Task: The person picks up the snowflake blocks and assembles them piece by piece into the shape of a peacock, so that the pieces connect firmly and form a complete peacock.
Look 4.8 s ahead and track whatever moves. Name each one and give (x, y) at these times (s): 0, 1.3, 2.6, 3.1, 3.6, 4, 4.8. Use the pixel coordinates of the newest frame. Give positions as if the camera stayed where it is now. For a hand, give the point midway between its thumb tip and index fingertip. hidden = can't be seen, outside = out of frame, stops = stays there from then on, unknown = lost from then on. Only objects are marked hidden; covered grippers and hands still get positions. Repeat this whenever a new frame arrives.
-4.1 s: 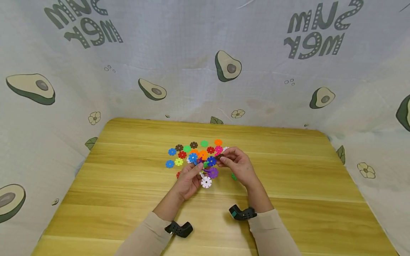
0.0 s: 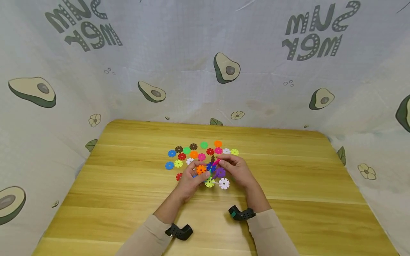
pink snowflake block: (217, 162) hidden (213, 166) (205, 163) (198, 161) stops
pink snowflake block: (218, 151) (221, 164) (223, 171) (217, 162) (208, 158) stops
white snowflake block: (226, 151) (226, 151) (226, 151) (223, 156) (223, 158) (218, 160) (218, 163)
left hand: (216, 170) (218, 173) (220, 177) (217, 171) (218, 171) (217, 171) (214, 170)

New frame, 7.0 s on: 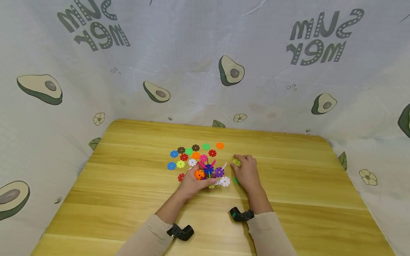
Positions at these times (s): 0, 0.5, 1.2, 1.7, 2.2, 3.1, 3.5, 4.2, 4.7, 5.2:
multicolored snowflake block assembly: (210, 175) (213, 178) (212, 180) (211, 179) (210, 178) (208, 175) (209, 176) (208, 170) (204, 160) (203, 160)
brown snowflake block: (208, 161) (212, 164) (212, 165) (210, 164) (207, 163) (205, 161) (207, 162) (206, 156) (214, 152) (216, 151)
white snowflake block: (224, 166) (229, 171) (227, 173) (228, 175) (227, 175) (223, 167) (221, 165) (223, 167) (212, 169) (213, 170)
yellow snowflake block: (236, 162) (236, 162) (222, 170) (222, 171) (221, 170) (217, 164) (217, 166) (222, 164) (213, 166) (213, 163)
left hand: (219, 174) (223, 181) (223, 181) (221, 179) (220, 177) (220, 173) (221, 175) (213, 168) (204, 160) (208, 163)
right hand: (241, 161) (240, 162) (231, 167) (231, 167) (230, 167) (225, 167) (226, 166) (232, 164) (224, 169) (224, 164)

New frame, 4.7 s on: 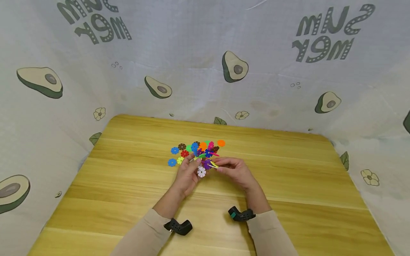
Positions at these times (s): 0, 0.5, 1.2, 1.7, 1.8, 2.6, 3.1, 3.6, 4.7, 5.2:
multicolored snowflake block assembly: (205, 158) (205, 157) (203, 158) (199, 157) (198, 157) (196, 157) (196, 156) (196, 157) (197, 158) (193, 154)
yellow snowflake block: (215, 164) (215, 161) (212, 162) (213, 158) (213, 157) (211, 155) (210, 152) (211, 154) (211, 153) (207, 149)
green snowflake block: hidden hidden hidden (238, 177) (238, 177) (216, 162) (214, 161) (214, 162) hidden hidden
right hand: (225, 167) (226, 162) (221, 163) (237, 165) (242, 170) (227, 165) (223, 165) (222, 166) (219, 162) (221, 159)

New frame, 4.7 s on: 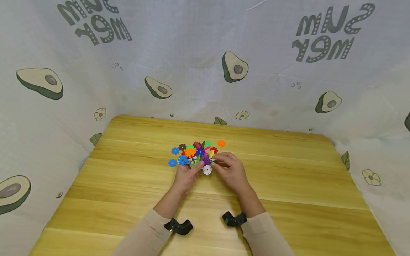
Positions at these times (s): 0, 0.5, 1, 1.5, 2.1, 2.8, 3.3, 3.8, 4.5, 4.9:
multicolored snowflake block assembly: (197, 158) (193, 154) (202, 163) (204, 167) (209, 175) (208, 176) (209, 176) (210, 177) (209, 175) (207, 173)
white snowflake block: hidden hidden (214, 173) (212, 178) (213, 188) (212, 189) (214, 190) (214, 191) (213, 187) (212, 185)
yellow snowflake block: (211, 154) (207, 149) (214, 167) (214, 173) (217, 185) (216, 185) (218, 186) (217, 186) (217, 183) (215, 180)
green snowflake block: hidden hidden (211, 178) (209, 181) (208, 192) (207, 193) (209, 194) (209, 194) (208, 192) (207, 189)
red snowflake block: (214, 150) (213, 150) (220, 159) (227, 160) (218, 157) (217, 160) (217, 160) (217, 160) (215, 158) (213, 156)
orange snowflake block: (222, 143) (222, 143) (222, 143) (222, 143) (222, 143) (222, 143) (222, 143) (218, 152) (220, 156) (220, 155)
left hand: (209, 157) (204, 156) (209, 159) (210, 159) (215, 163) (210, 164) (214, 164) (216, 164) (213, 163) (207, 161)
right hand: (219, 162) (221, 159) (225, 160) (229, 162) (228, 157) (227, 160) (230, 153) (228, 155) (229, 158) (231, 156)

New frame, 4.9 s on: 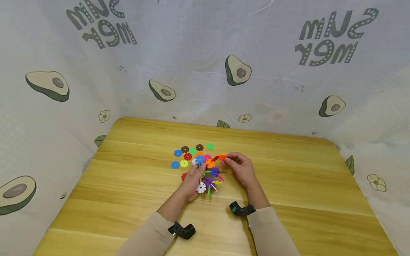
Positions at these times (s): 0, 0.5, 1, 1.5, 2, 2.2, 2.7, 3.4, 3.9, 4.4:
multicolored snowflake block assembly: (209, 175) (209, 175) (210, 175) (210, 176) (205, 178) (206, 181) (208, 184) stops
white snowflake block: (215, 188) (215, 187) (215, 188) (214, 189) (209, 191) (210, 195) (210, 199) (210, 201) stops
yellow snowflake block: (217, 183) (218, 182) (217, 183) (218, 185) (213, 186) (213, 191) hidden hidden hidden hidden
green snowflake block: (209, 191) (211, 191) (209, 192) (209, 193) (205, 195) (204, 199) (204, 203) stops
orange snowflake block: (222, 158) (218, 162) (217, 161) (217, 162) (212, 165) (215, 168) (218, 174) (219, 176) (220, 177) (220, 179)
pink snowflake block: (208, 157) (208, 157) (208, 157) (208, 157) (208, 157) (210, 159) (217, 163) (216, 164) (216, 166) (216, 168)
left hand: (209, 164) (211, 163) (209, 164) (215, 165) (210, 165) (212, 169) (216, 172) stops
right hand: (234, 159) (229, 161) (228, 161) (227, 162) (224, 158) (219, 165) (222, 164) (225, 162) (224, 165) (224, 167)

